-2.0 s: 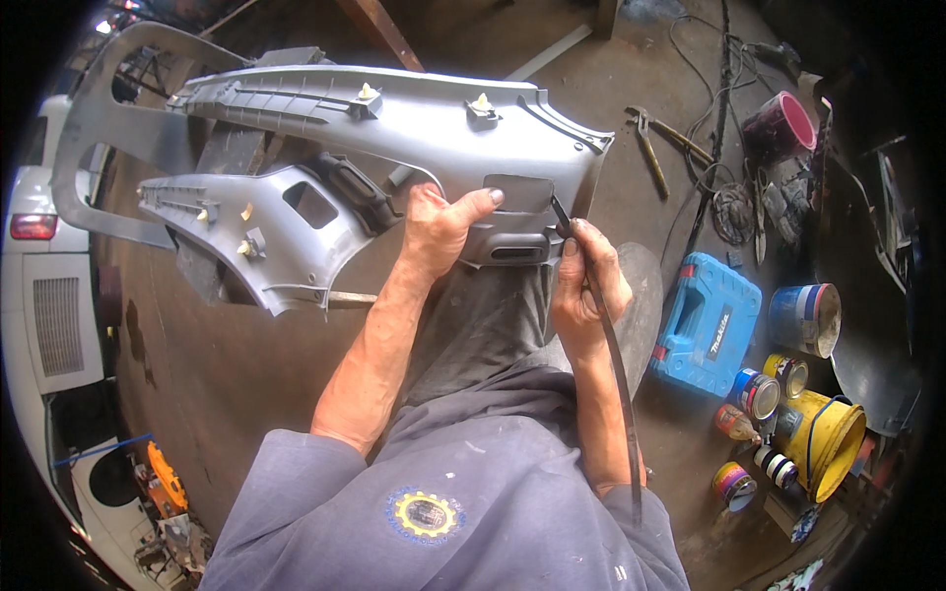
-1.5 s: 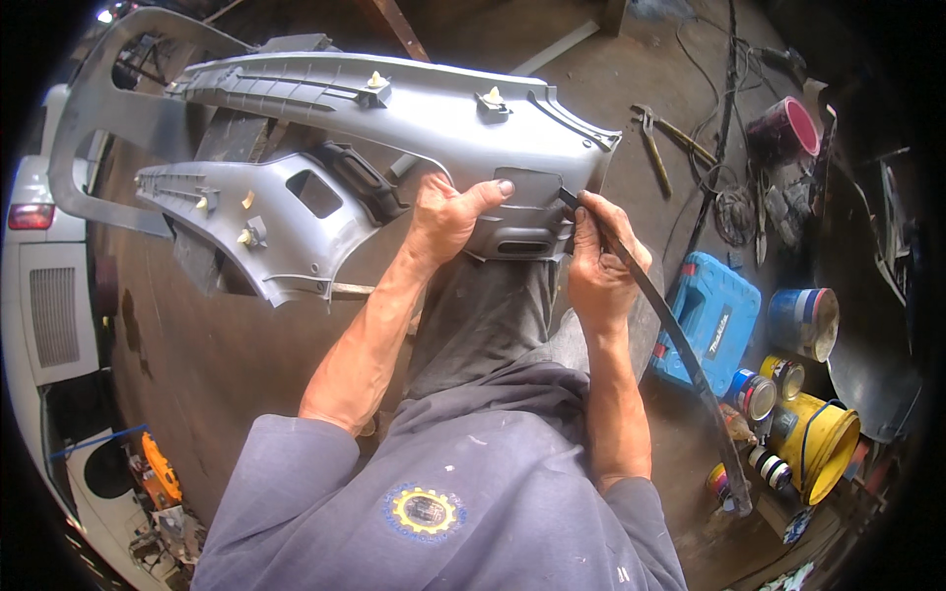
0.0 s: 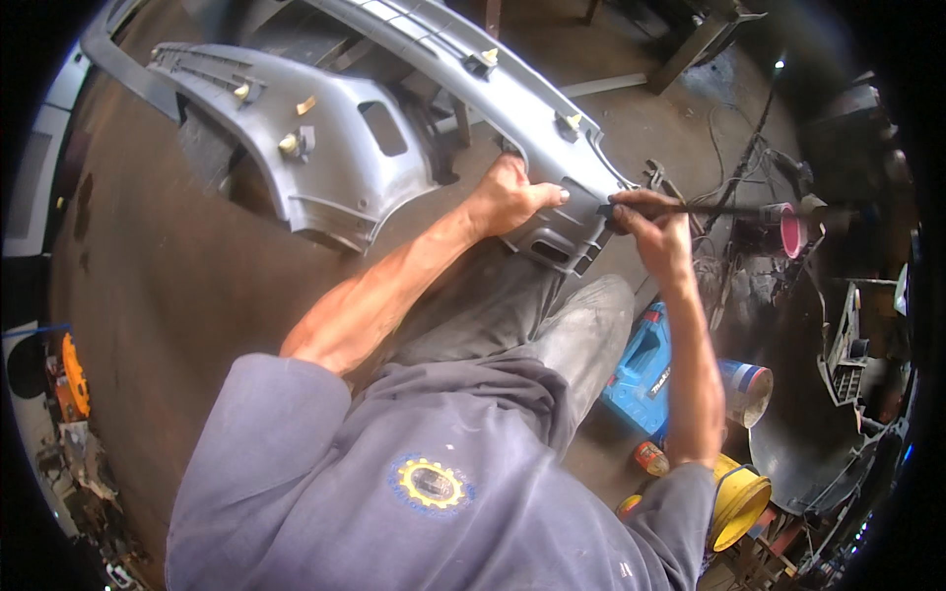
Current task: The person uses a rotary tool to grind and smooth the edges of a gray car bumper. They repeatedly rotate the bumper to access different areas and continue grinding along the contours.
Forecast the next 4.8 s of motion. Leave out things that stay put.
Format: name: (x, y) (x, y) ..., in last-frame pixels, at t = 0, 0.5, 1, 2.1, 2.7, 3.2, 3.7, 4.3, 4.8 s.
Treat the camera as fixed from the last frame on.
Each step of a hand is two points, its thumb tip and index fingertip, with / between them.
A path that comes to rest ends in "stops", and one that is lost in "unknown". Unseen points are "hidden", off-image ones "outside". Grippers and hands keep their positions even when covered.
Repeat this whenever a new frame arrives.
long gray plastic car trim panel: (503, 103) (499, 102) (503, 102) (494, 98) (495, 97) (474, 87) (465, 66) (491, 97) (503, 101)
hacksaw blade: (732, 210) (699, 312) (645, 334) (693, 301) (649, 245) (656, 277) (661, 302) (660, 269) (658, 350)
left hand: (562, 193)/(543, 201) (563, 195)/(561, 186) (559, 193)/(544, 198) (545, 197)/(541, 183) (549, 202)/(543, 194) (546, 211)/(542, 204) (562, 200)/(550, 196) (543, 210)/(548, 206) (550, 187)/(528, 200)
right hand: (610, 214)/(609, 199) (603, 224)/(606, 209) (603, 228)/(609, 216) (603, 221)/(606, 206) (701, 267)/(669, 214) (656, 237)/(641, 213) (612, 223)/(610, 217) (615, 223)/(616, 215) (612, 276)/(621, 257)

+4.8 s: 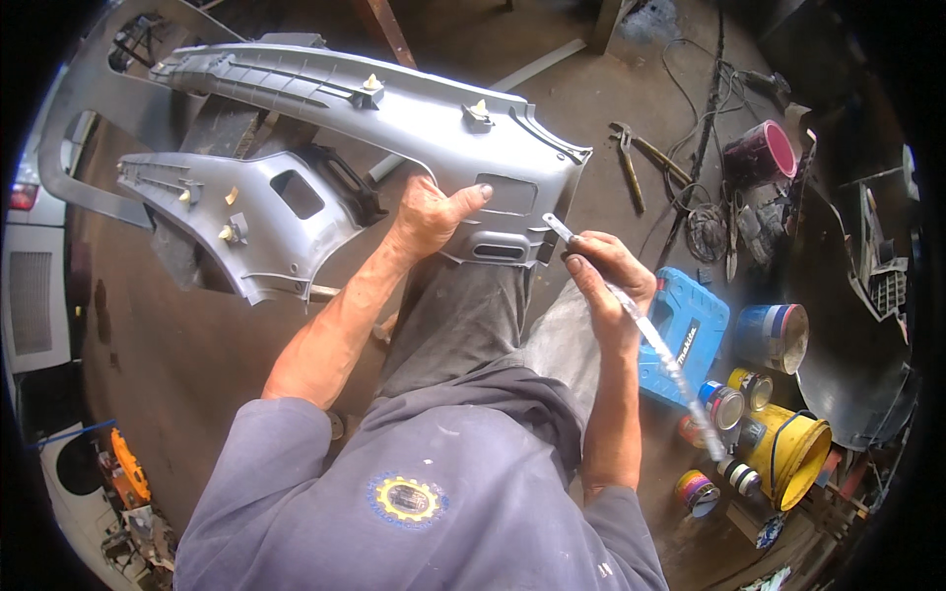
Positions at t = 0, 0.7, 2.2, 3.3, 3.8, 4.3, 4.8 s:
hacksaw blade: (647, 329) (595, 338) (613, 343) (609, 336) (601, 332) (601, 360) (636, 309)
small gray rectangular plastic patch: (508, 195) (506, 196) (501, 191) (499, 187) (500, 187) (505, 186) (501, 220)
left hand: (487, 189)/(470, 210) (483, 191)/(461, 219) (479, 195)/(480, 193) (479, 190)/(483, 186) (479, 187)/(485, 183) (486, 180)/(477, 187) (486, 191)/(468, 207)
right hand: (576, 262)/(579, 240) (545, 247)/(550, 223) (550, 227)/(538, 214) (548, 228)/(537, 215) (545, 229)/(534, 214) (559, 260)/(568, 237) (550, 249)/(538, 225)

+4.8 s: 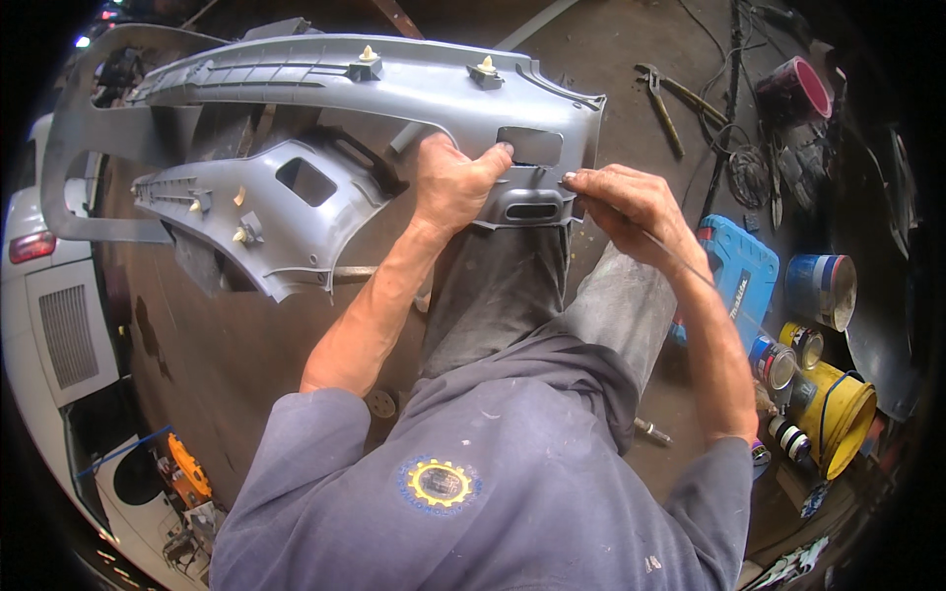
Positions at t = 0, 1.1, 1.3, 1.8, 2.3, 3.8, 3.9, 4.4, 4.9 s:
hacksaw blade: (684, 266) (726, 277) (662, 292) (675, 292) (699, 248) (651, 285) (636, 292) (731, 289) (676, 297)
small gray rectangular plastic patch: (529, 177) (534, 148) (531, 145) (529, 146) (527, 142) (527, 142) (527, 144) (533, 162) (526, 169)
left hand: (508, 148)/(491, 168) (511, 155)/(499, 169) (506, 144)/(491, 169) (504, 142)/(489, 163) (512, 146)/(505, 142) (498, 145)/(491, 165) (499, 138)/(494, 161) (511, 153)/(499, 159) (417, 143)/(494, 146)
right hand: (586, 204)/(569, 179) (617, 177)/(607, 157) (593, 187)/(586, 167) (580, 178)/(572, 165) (588, 167)/(575, 158) (570, 170)/(562, 156) (567, 169)/(561, 156) (685, 222)/(678, 210) (592, 188)/(574, 180)

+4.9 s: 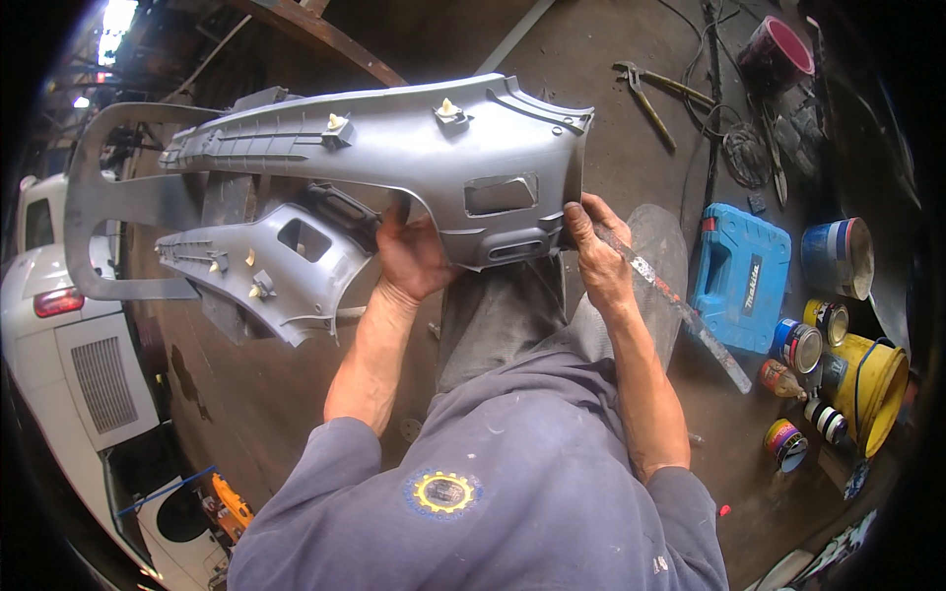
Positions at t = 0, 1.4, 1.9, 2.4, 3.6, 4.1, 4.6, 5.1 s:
long gray plastic car trim panel: (392, 145) (393, 148) (391, 150) (388, 152) (409, 153) (415, 151) (417, 152) (425, 163)
hacksaw blade: (673, 298) (685, 299) (679, 299) (667, 292) hidden (664, 343) (555, 209) (572, 218)
small gray rectangular plastic patch: (503, 197) (523, 202) (521, 203) (520, 204) (526, 198) hidden hidden hidden
left hand: (396, 190)/(470, 179) (487, 193)/(498, 187) (516, 201)/(518, 188) (504, 208)/(503, 198) (500, 225)/(504, 206) (507, 221)/(517, 209) (513, 225)/(518, 214) (541, 228)/(532, 214)
right hand: (569, 204)/(556, 197) (552, 216)/(545, 225) (550, 220)/(544, 228) (546, 224)/(543, 229) (607, 214)/(605, 191) (566, 236)/(568, 216) (558, 237)/(566, 221) (579, 239)/(583, 223)

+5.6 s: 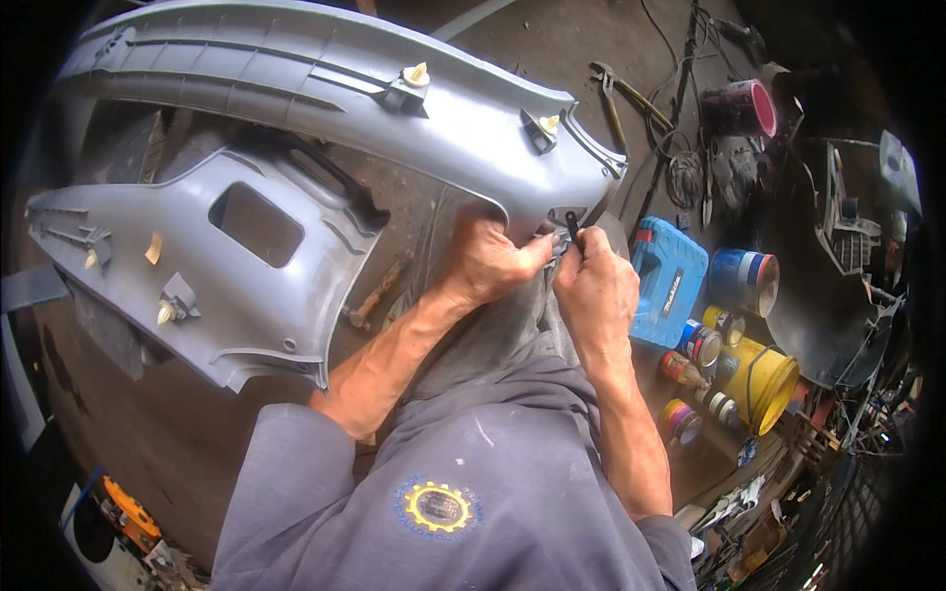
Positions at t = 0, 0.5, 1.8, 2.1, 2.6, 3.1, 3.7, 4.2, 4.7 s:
long gray plastic car trim panel: (429, 130) (427, 127) (438, 115) (432, 114) (428, 112) (430, 110) (425, 107) (440, 109) (438, 114)
hacksaw blade: (573, 226) (569, 224) (583, 204) (577, 197) (566, 190) (568, 191) (539, 224) (547, 219) hidden
small gray rectangular plastic patch: hidden hidden (534, 212) (525, 210) (524, 208) (523, 204) (490, 197) (503, 206) (497, 214)
left hand: (551, 236)/(547, 224) (553, 237)/(548, 223) (527, 220)/(484, 219) (516, 212)/(501, 205) (516, 206)/(500, 190) (529, 207)/(483, 209) (503, 170)/(506, 200) (515, 179)/(526, 208) (506, 183)/(509, 220)
right hand: (574, 246)/(577, 243) (567, 243)/(572, 236) (576, 213)/(576, 209) (572, 206)/(572, 201) (562, 200)/(564, 193) (566, 202)/(570, 193) (530, 237)/(557, 197) (531, 237)/(542, 220) (553, 209)/(535, 234)

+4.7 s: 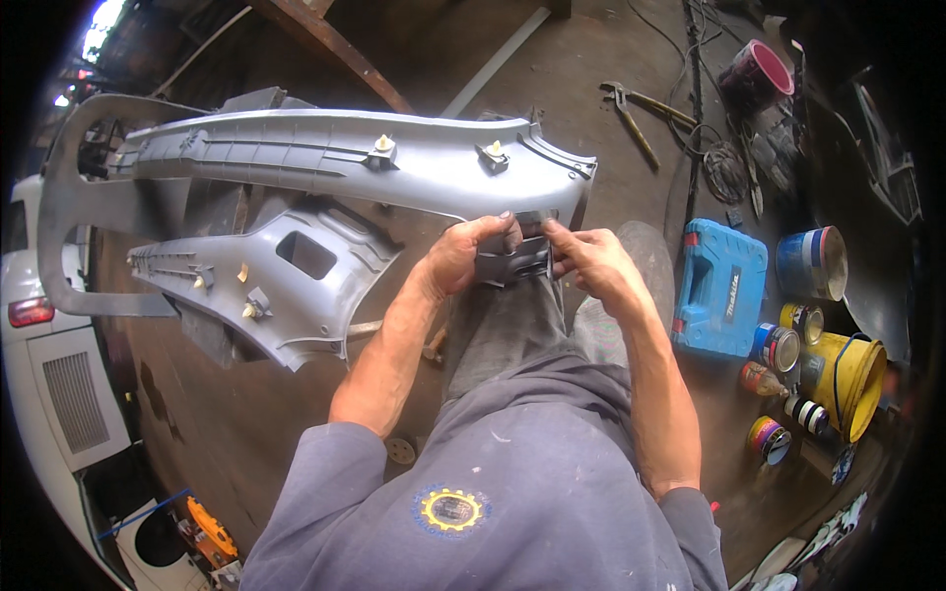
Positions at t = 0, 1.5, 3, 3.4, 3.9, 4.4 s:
long gray plastic car trim panel: (423, 168) (415, 187) stops
small gray rectangular plastic patch: (500, 236) (517, 268) (526, 279) stops
soldering iron: hidden (654, 427) (613, 292) stops
left hand: (501, 210)/(512, 240) (489, 270)/(453, 268) (519, 276)/(509, 281) stops
right hand: (548, 223)/(553, 252) (645, 427)/(627, 441) (632, 321)/(630, 297) stops

